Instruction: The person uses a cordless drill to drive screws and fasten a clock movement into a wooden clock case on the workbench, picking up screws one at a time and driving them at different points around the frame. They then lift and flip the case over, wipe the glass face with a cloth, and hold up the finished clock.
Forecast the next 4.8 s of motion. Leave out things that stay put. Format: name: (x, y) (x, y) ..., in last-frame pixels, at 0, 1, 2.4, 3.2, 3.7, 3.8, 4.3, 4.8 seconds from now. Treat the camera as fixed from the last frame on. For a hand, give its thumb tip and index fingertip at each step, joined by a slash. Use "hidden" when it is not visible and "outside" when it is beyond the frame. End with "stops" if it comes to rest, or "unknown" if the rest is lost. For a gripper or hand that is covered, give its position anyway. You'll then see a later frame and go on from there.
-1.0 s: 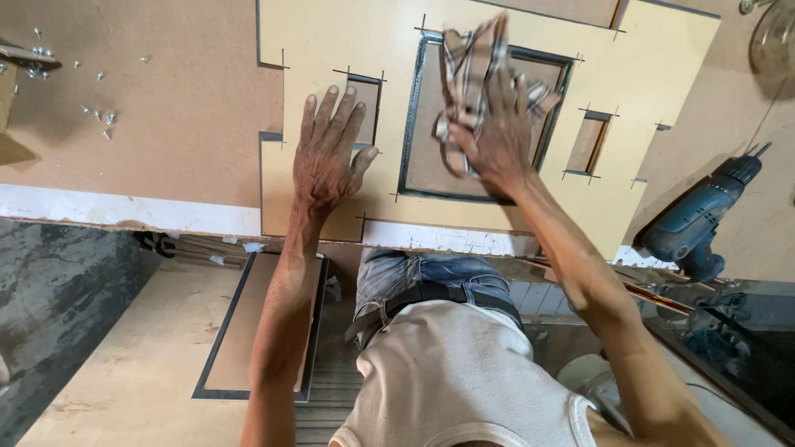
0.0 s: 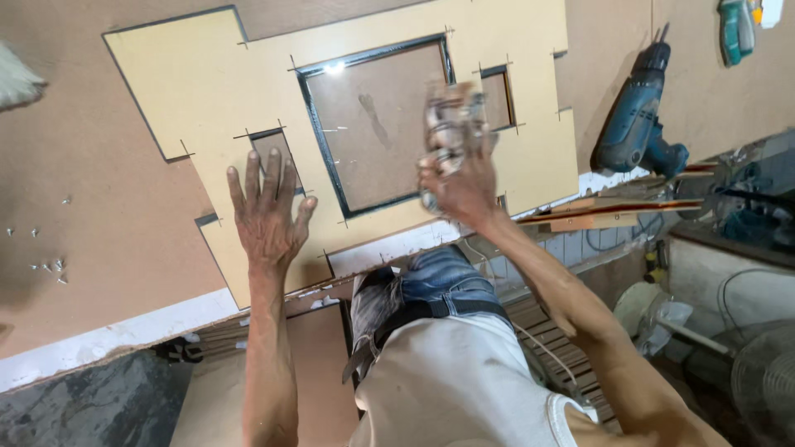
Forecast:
plaid cloth: (452, 130) (420, 100) (354, 178) (422, 119) (322, 148) (342, 183) outside outside
left hand: (315, 195)/(289, 164) (335, 209)/(294, 167) (338, 220)/(296, 167) (339, 223)/(293, 170) (338, 201)/(284, 151) (335, 194)/(277, 143) (267, 160)/(227, 144) (8, 258)/outside
right hand: (420, 176)/(433, 146) (396, 122)/(404, 95) (347, 196)/(343, 148) (412, 149)/(417, 121) (327, 182)/(299, 147) (357, 216)/(327, 188) outside outside

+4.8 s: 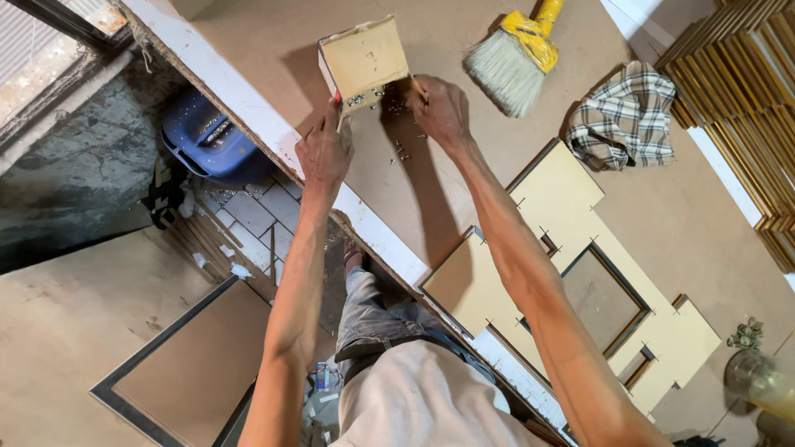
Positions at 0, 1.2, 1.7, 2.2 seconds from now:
left hand: (349, 122)/(333, 96) (429, 180)/(428, 143) outside outside
right hand: (410, 89)/(417, 87) (458, 184)/(458, 157) (529, 221)/(531, 206) (458, 175)/(454, 153)

